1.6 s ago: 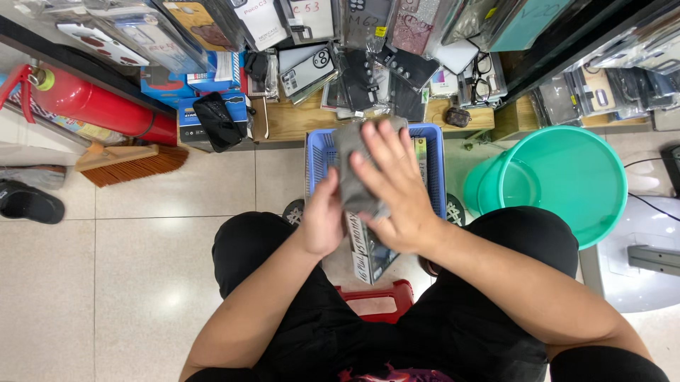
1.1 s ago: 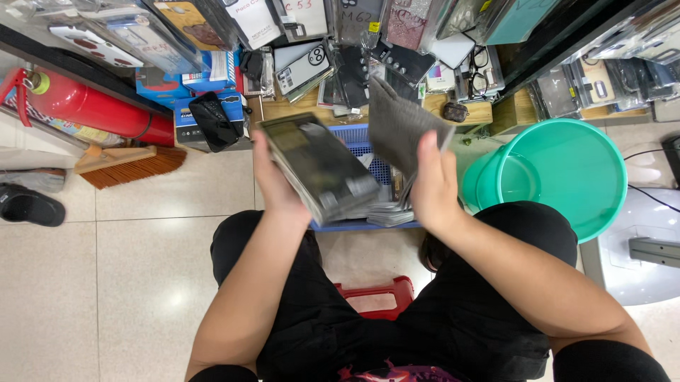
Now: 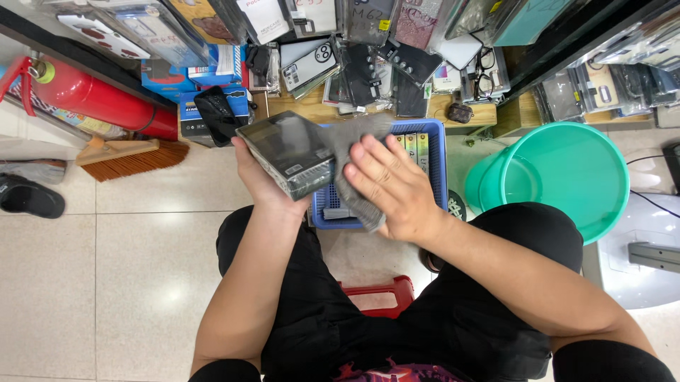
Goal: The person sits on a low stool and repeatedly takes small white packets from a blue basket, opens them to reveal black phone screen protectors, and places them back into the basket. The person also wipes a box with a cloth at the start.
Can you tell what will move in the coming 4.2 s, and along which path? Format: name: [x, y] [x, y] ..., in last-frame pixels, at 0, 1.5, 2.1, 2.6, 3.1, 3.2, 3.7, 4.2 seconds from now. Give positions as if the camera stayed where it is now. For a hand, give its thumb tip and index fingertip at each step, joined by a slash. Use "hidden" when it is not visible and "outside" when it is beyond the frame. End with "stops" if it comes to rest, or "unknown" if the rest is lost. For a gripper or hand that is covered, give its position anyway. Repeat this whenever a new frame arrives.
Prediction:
gray cloth: [356, 164] [384, 202] [389, 213] [340, 210] [375, 159] [387, 149] [565, 116] [577, 241]
shiny green screen protector box: [289, 154] [338, 153] [325, 156] [310, 145] [375, 223] [378, 220] [366, 185] [384, 183]
left hand: [235, 135]/[274, 119] [325, 115]/[289, 94] [266, 122]/[333, 98] [253, 123]/[315, 98] [348, 145]/[388, 136] [367, 166]/[402, 148] [340, 168]/[367, 120] [362, 165]/[371, 115]
right hand: [355, 211]/[343, 166] [382, 149]/[373, 156] [383, 158]/[360, 172] [340, 273]/[306, 227] [362, 213]/[353, 153] [384, 182]/[378, 116] [652, 118]/[618, 88] [583, 256]/[589, 244]

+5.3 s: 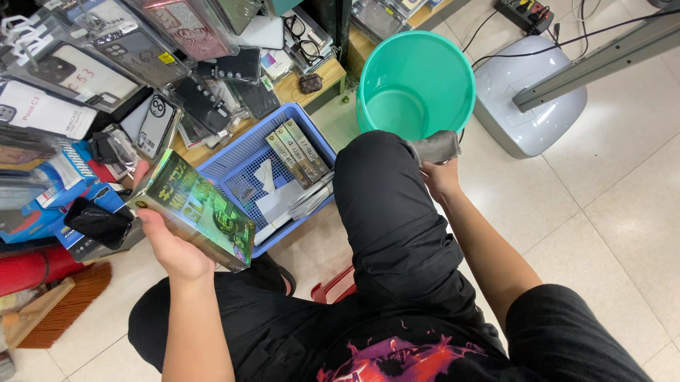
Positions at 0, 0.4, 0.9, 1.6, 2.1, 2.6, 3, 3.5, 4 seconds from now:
shiny green screen protector box: [197, 210] [193, 207] [184, 223] [186, 146] [154, 156] [139, 157] [154, 146] [145, 111] [151, 119]
stack of white packets: hidden hidden hidden hidden hidden [135, 146] [145, 122] hidden hidden
left hand: [141, 211]/[147, 163] [128, 211]/[141, 156] [133, 232]/[186, 187] [212, 166]/[130, 130] [196, 176]/[126, 148] [182, 174]/[60, 141] [202, 167]/[79, 142] [127, 156]/[110, 151] [121, 119]/[56, 107]
right hand: [418, 162]/[437, 145] [442, 159]/[455, 156] [185, 201]/[155, 178] [203, 121]/[218, 134] [177, 134]/[151, 148] [181, 176]/[180, 154] [190, 148]/[198, 124] [204, 65]/[212, 72] [204, 77]/[181, 103]

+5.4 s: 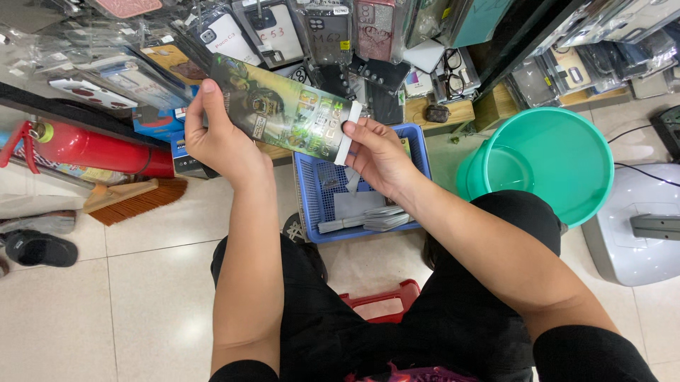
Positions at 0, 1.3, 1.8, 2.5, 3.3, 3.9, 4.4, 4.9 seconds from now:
shiny green screen protector box: [278, 108] [237, 103] [282, 82] [347, 126] [341, 182] [338, 190] stops
stack of white packets: [348, 133] [363, 103] [404, 69] [445, 65] [408, 74] [390, 111] [390, 162] [392, 163]
left hand: [211, 81]/[211, 82] [171, 95]/[178, 98] [233, 92]/[230, 88] [333, 157]/[328, 144] [343, 195]/[319, 184] [339, 160]/[339, 161] [399, 171]/[386, 147] [394, 176]/[384, 159]
right hand: [347, 125]/[343, 127] [390, 91]/[388, 89] [436, 70]/[436, 62] [480, 52]/[477, 42] [454, 60]/[452, 55] [415, 95]/[416, 87] [398, 165]/[393, 154] [405, 169]/[402, 150]

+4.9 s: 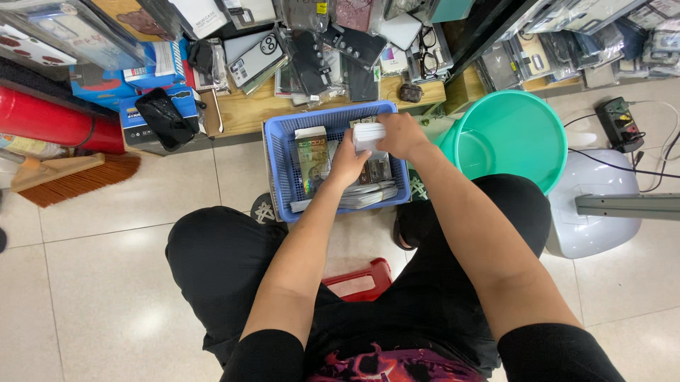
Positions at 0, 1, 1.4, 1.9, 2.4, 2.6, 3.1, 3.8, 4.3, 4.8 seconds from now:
stack of white packets: [368, 136] [368, 133] [367, 138] [374, 151] [364, 128] stops
white paper sleeve: hidden hidden hidden hidden [323, 127] [320, 164] [315, 154] [304, 162] [341, 196] [368, 222]
black screen protector: hidden hidden hidden hidden hidden hidden [306, 91] [286, 88] [350, 131] [382, 150]
left hand: [369, 150]/[359, 132] [380, 148]/[356, 137] [365, 155]/[348, 141] [351, 152]/[335, 141] [298, 100]/[317, 88] [305, 139]/[332, 122] [266, 116]/[354, 129] [265, 110]/[328, 107] [325, 138]/[377, 150] [381, 195]/[401, 184]
right hand: [380, 143]/[377, 124] [374, 150]/[383, 137] [366, 153]/[390, 140] [378, 156]/[396, 142] [336, 131]/[334, 127] [335, 173]/[329, 177] [316, 199]/[321, 200] [322, 202]/[329, 215] [386, 147]/[350, 91] [411, 128]/[358, 110]

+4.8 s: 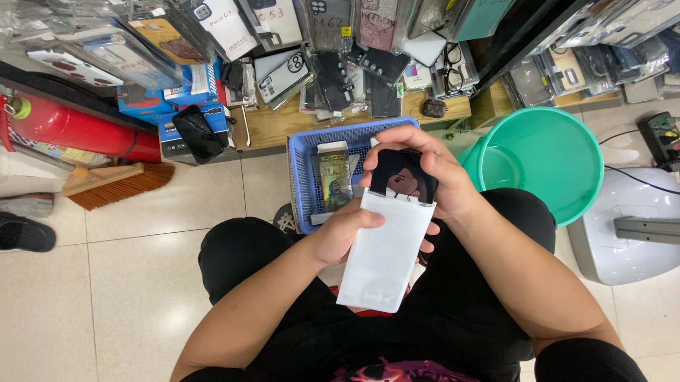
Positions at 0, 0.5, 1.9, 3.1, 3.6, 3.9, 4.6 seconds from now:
white paper sleeve: [385, 250] [388, 247] [359, 214] [351, 208] [336, 198] [302, 181] [327, 198]
black screen protector: [402, 178] [438, 156] [418, 191] [357, 202] [342, 194] [310, 175] [333, 192]
left hand: [398, 225]/[419, 214] [402, 221]/[410, 224] [376, 188]/[365, 201] [329, 160]/[384, 160] [314, 158]/[351, 141] [267, 141]/[320, 128] [301, 157]/[354, 154]
right hand: [430, 159]/[378, 138] [499, 105]/[441, 94] [425, 134]/[383, 137] [418, 143]/[370, 113] [358, 212]/[331, 156] [334, 272]/[299, 223] [355, 220]/[322, 180]

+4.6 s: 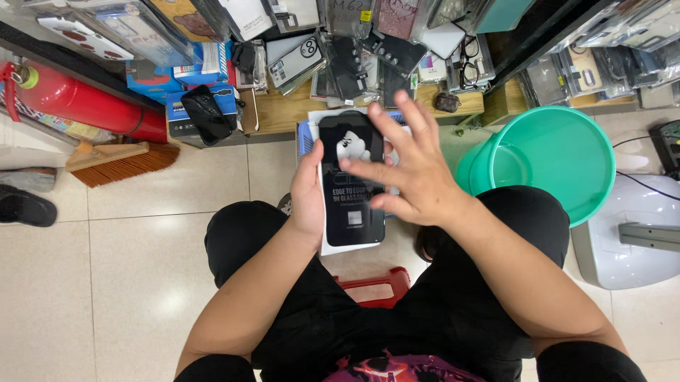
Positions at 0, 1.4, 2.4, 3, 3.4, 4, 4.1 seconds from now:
white paper sleeve: [345, 185] [355, 191] [356, 199] [356, 197] [351, 190] [325, 163] [319, 158]
black screen protector: [352, 178] [364, 186] [371, 193] [373, 190] [359, 179] [328, 153] [320, 150]
left hand: [320, 140]/[376, 140] [336, 149]/[389, 151] [344, 154]/[382, 135] [352, 157]/[374, 134] [328, 150]/[380, 140] [291, 121]/[346, 109] [281, 118]/[339, 106]
right hand: [375, 208]/[342, 165] [398, 176]/[381, 113] [384, 201]/[351, 146] [373, 194]/[357, 129] [401, 167]/[389, 104] [385, 202]/[356, 147] [381, 210]/[351, 154]

